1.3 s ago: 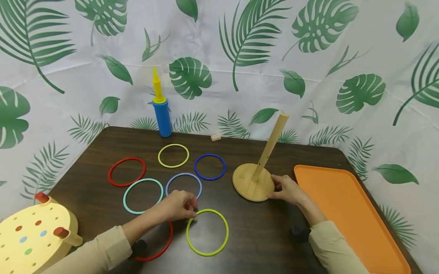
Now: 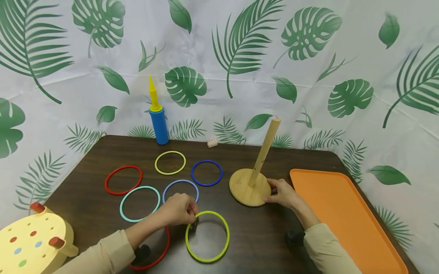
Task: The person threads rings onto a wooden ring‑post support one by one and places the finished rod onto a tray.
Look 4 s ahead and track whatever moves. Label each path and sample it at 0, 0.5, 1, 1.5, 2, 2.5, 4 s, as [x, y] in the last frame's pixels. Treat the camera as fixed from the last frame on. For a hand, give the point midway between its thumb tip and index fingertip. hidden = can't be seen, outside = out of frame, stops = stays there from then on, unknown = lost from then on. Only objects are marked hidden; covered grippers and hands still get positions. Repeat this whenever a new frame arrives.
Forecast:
yellow-green plastic ring: [208, 237] [228, 194] [260, 153] [273, 136] [267, 149] [253, 164] [253, 185]
left hand: [195, 217] [211, 184] [237, 148] [251, 137] [254, 147] [245, 163] [239, 185]

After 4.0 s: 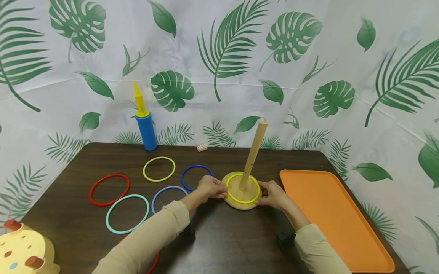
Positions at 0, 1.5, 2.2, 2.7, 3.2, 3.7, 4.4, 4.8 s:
red plastic ring: [137, 255] [134, 256] [141, 257] [155, 257] [182, 228] [201, 193] [238, 153] [256, 140]
left hand: [229, 188] [156, 233] [155, 234] [161, 232] [176, 209] [189, 182] [221, 146] [237, 134]

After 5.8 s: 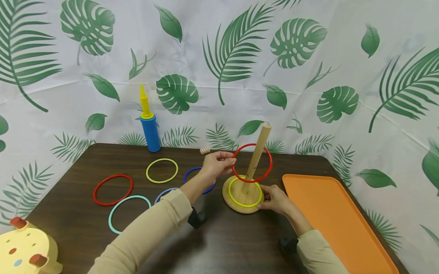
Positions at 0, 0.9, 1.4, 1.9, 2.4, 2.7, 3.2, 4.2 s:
red plastic ring: [252, 163] [245, 185] [245, 189] stops
left hand: [237, 158] [232, 178] [234, 180] [234, 182] [234, 182] [230, 180] [207, 180] [170, 192]

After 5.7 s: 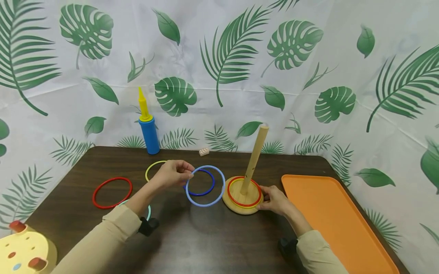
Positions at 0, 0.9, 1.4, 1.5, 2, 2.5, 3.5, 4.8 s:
light blue plastic ring: [205, 186] [253, 152] [263, 147] [263, 147] [251, 171] [244, 183] [245, 190] [244, 191]
left hand: [195, 174] [235, 143] [244, 140] [245, 141] [237, 164] [231, 176] [233, 181] [227, 182]

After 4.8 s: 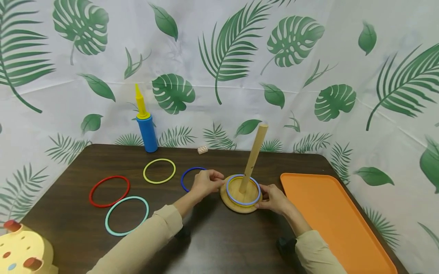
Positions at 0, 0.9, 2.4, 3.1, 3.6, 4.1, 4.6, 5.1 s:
mint green plastic ring: [127, 215] [127, 215] [127, 215] [127, 215] [128, 213] [132, 214] [146, 204] [180, 183]
left hand: [226, 181] [176, 179] [116, 200] [112, 208] [112, 209] [116, 209] [133, 198] [169, 175]

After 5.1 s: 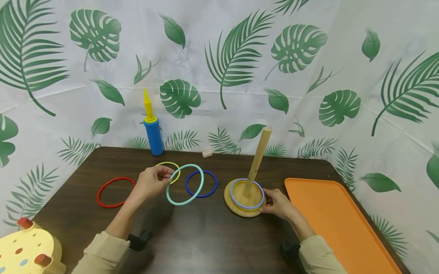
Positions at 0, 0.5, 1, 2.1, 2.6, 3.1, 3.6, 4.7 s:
mint green plastic ring: [185, 185] [222, 157] [250, 148] [255, 171] [245, 186] [246, 192] stops
left hand: [174, 177] [211, 149] [236, 140] [240, 162] [232, 178] [233, 182] [234, 183] [227, 181]

